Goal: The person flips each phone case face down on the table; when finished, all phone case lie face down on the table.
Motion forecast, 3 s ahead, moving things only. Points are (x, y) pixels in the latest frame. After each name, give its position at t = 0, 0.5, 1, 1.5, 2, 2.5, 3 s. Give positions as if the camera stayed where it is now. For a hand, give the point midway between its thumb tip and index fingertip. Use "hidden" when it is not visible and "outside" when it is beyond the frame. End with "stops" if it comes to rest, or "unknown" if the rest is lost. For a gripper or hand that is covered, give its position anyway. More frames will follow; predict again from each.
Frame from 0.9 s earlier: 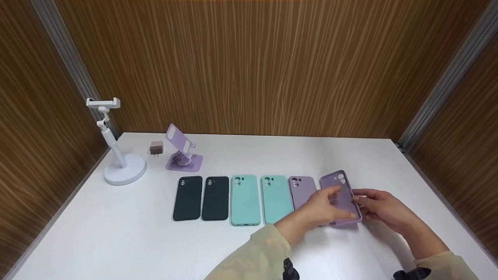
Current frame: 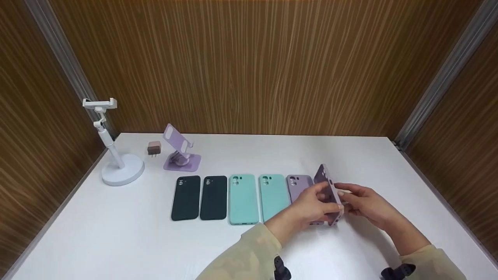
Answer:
purple phone case: (328, 194) (329, 196) (337, 195) (339, 198) (338, 197) (335, 197) (334, 199)

